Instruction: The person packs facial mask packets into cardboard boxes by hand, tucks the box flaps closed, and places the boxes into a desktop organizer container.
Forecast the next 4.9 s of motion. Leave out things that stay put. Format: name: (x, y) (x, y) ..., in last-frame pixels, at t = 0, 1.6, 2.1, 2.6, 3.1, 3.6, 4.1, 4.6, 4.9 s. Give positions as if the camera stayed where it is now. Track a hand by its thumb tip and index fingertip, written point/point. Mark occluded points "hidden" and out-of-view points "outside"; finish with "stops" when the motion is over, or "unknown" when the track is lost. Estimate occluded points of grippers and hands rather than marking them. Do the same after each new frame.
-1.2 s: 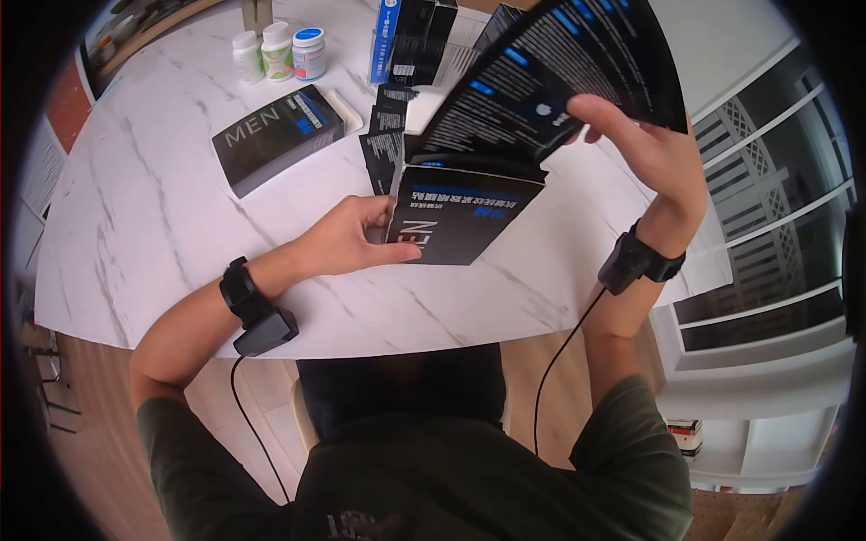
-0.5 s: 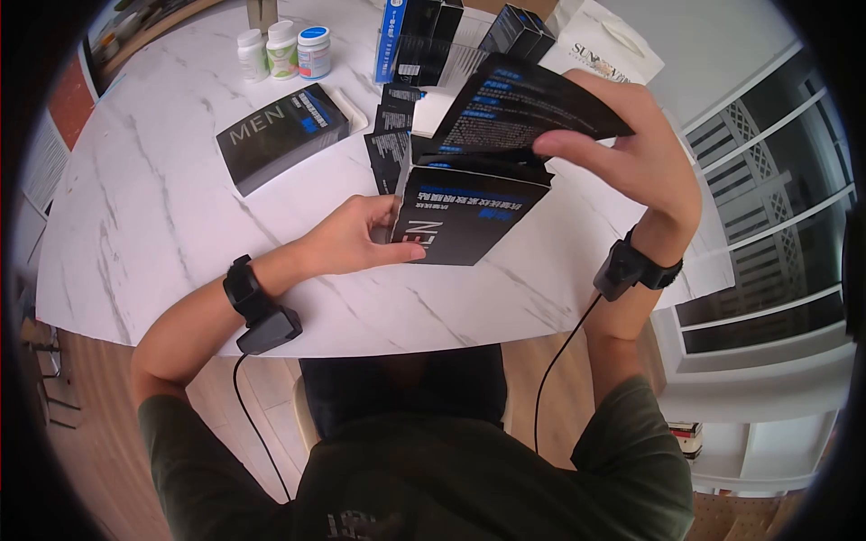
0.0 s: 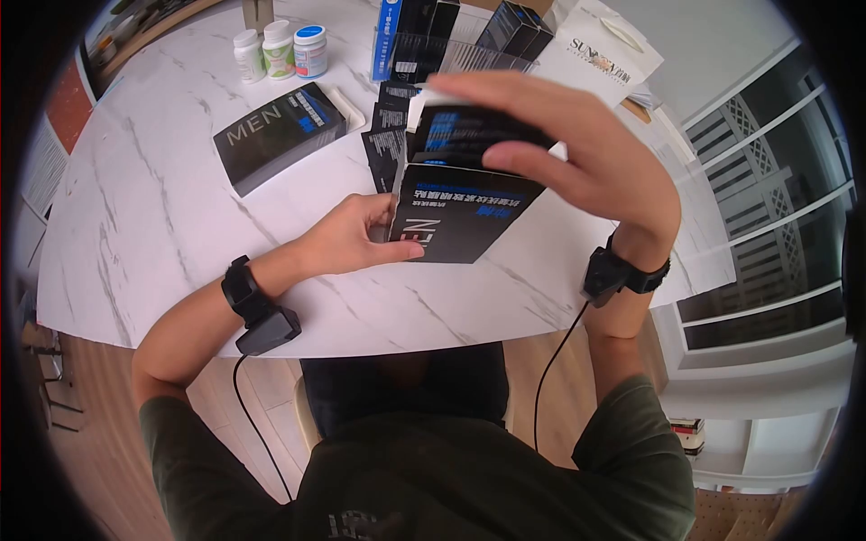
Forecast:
black facial mask packet: hidden hidden hidden hidden hidden (537, 53) (540, 74) (556, 88) (575, 86)
right hand: (498, 147)/(458, 86) (495, 110)/(494, 86) (478, 129)/(472, 111) (464, 119)/(475, 104) (490, 120)/(497, 114) (595, 30)/(588, 19) (631, 49)/(648, 5) (645, 35)/outside (676, 39)/(701, 11)

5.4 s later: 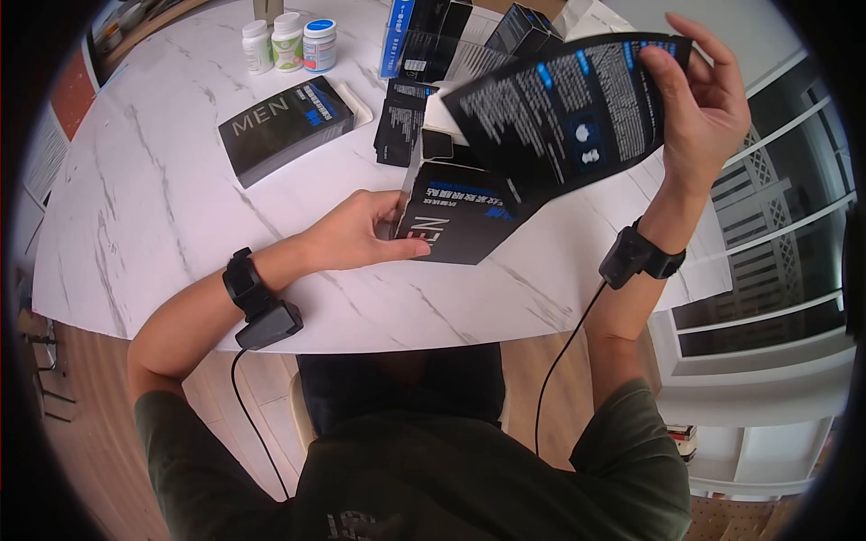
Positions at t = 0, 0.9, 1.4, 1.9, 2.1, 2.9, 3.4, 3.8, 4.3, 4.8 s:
black MEN mask box: (471, 211) (482, 226) (477, 222) (476, 217) (476, 219) (469, 214) stops
black facial mask packet: (568, 122) (570, 144) (594, 154) (576, 149) (559, 163) (463, 158) hidden hidden hidden hidden
left hand: (425, 253)/(423, 227) (421, 255)/(426, 223) (418, 250)/(426, 213) (419, 246)/(423, 212) (417, 249)/(422, 213) (418, 248)/(426, 207) stops
right hand: (658, 53)/(682, 23) (661, 68)/(669, 54) (682, 85)/(682, 72) (658, 81)/(660, 70) (585, 103)/(586, 88) (476, 177)/(456, 75) (497, 121)/(513, 113) (490, 125)/(499, 121) (485, 128)/(498, 125) (543, 69)/(548, 70)

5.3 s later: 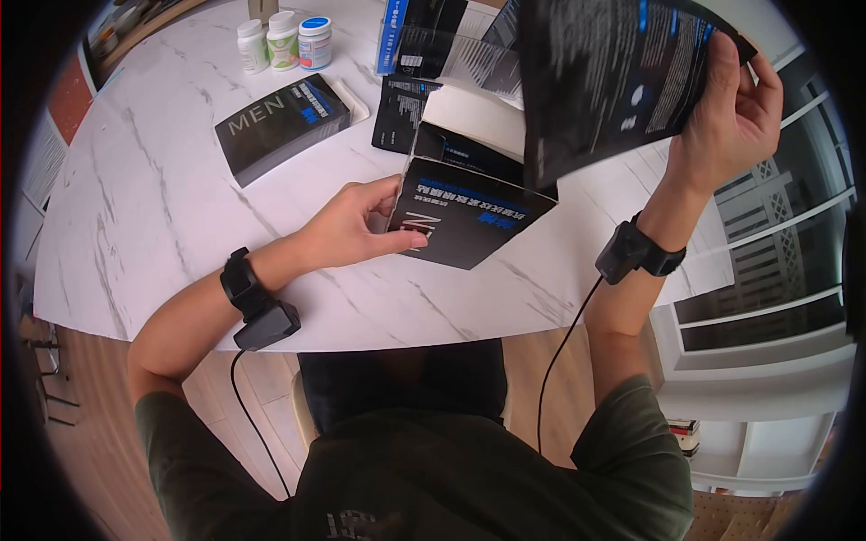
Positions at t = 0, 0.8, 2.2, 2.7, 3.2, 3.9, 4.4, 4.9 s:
black MEN mask box: (471, 207) (471, 216) (458, 202) (474, 208) (471, 208) (470, 217) (476, 227) (470, 202)
black facial mask packet: (616, 78) (561, 122) (493, 154) (471, 152) hidden hidden hidden hidden
right hand: (722, 45)/(738, 41) (660, 56)/(664, 38) (486, 234)/(449, 103) (521, 156)/(530, 133) (504, 172)/(509, 152) (510, 217)/(506, 168) (484, 101)/(501, 93) (484, 120)/(487, 108)

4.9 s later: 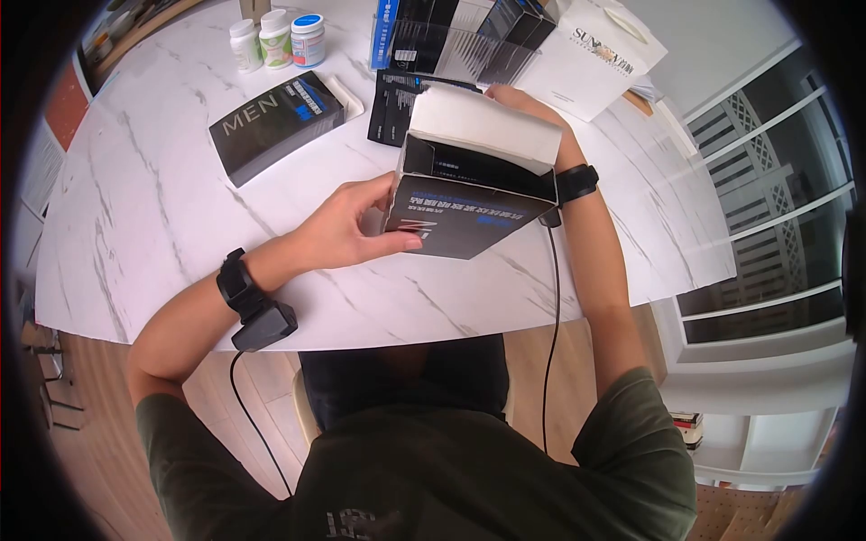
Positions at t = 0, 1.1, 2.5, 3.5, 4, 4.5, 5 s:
black MEN mask box: (472, 200) (471, 202) (469, 217) (471, 211) (461, 212) (453, 214) (450, 217)
black facial mask packet: (406, 105) (602, 51) (524, 127) hidden hidden hidden hidden
left hand: (416, 248)/(421, 203) (415, 244)/(405, 218) (416, 249)/(413, 218) stops
right hand: (485, 114)/(487, 101) (719, 19)/(726, 13) (633, 50)/(640, 17) (500, 175)/(456, 77) (472, 205)/(419, 125) (444, 181)/(386, 131) (438, 196)/(384, 138)

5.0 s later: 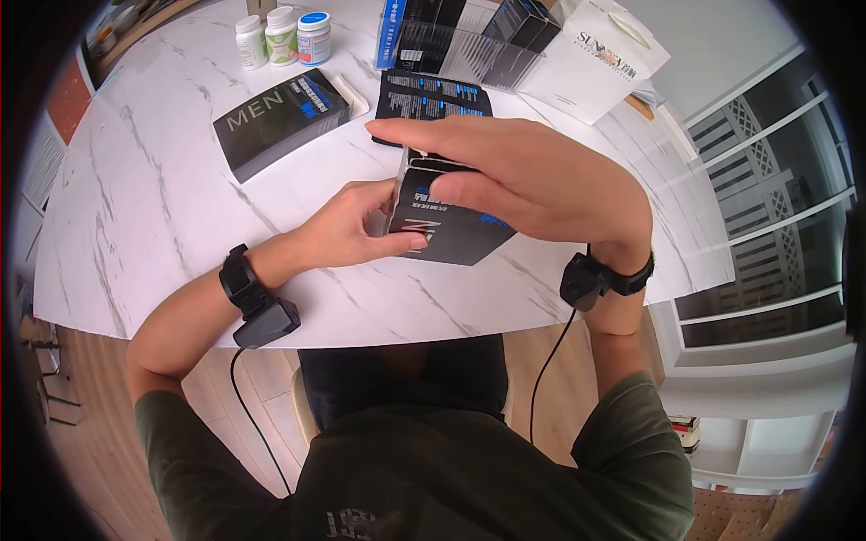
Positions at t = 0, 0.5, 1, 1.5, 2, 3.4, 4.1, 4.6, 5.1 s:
black MEN mask box: (453, 212) (443, 213) (438, 208) (452, 204) (449, 198) (447, 25) (451, 32) (459, 35) (462, 33)
left hand: (419, 247)/(416, 214) (420, 245)/(424, 202) (421, 246)/(428, 189) (425, 247)/(429, 184) (425, 240)/(425, 179) (416, 219)/(429, 166) (416, 219)/(431, 170) stops
right hand: (443, 190)/(391, 133) (435, 209)/(381, 119) (433, 217)/(386, 114) (467, 220)/(425, 76) (501, 224)/(445, 127) outside (473, 9)/outside (484, 12)/outside (482, 3)/outside

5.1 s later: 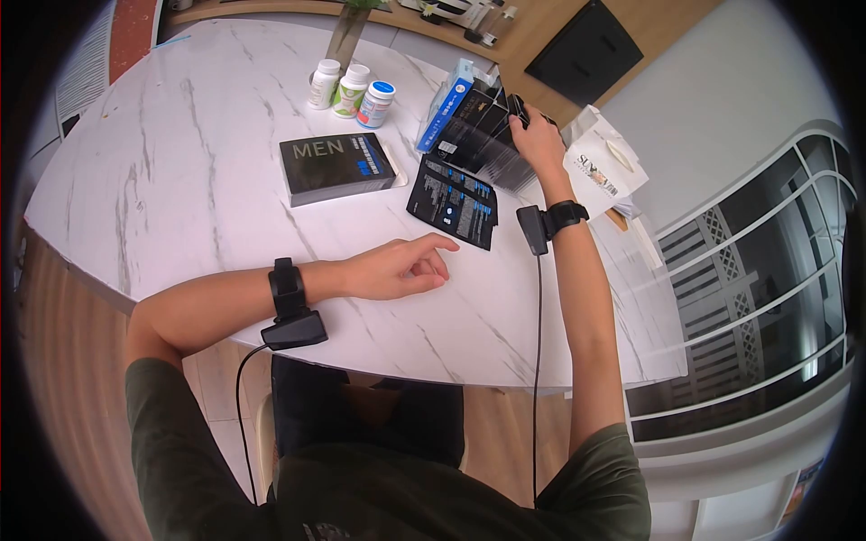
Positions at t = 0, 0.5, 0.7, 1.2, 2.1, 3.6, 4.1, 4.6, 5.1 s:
black MEN mask box: (494, 141) (500, 143) (501, 145) (516, 146) stops
black MEN mask box: (337, 166) (337, 166) (337, 166) (337, 166) (456, 158) (471, 249) (473, 254) (453, 247) (432, 227)
black facial mask packet: (453, 202) (453, 202) (453, 202) (453, 202) (453, 202) (453, 202) (453, 202) (513, 197) (520, 212)
left hand: (436, 282)/(454, 252) (437, 283)/(453, 256) (438, 283)/(452, 256) (441, 285)/(446, 277) (438, 273)/(452, 258) (430, 269)/(432, 185) (435, 272)/(434, 187) (434, 249)/(420, 178) (422, 213)/(400, 165)
right hand: (515, 119)/(527, 108) (523, 126)/(532, 114) (523, 129)/(534, 115) (446, 130)/(445, 127) (514, 163)/(527, 160) (506, 175)/(499, 172) (471, 212)/(480, 182) (480, 211)/(502, 182) (479, 209)/(500, 187)

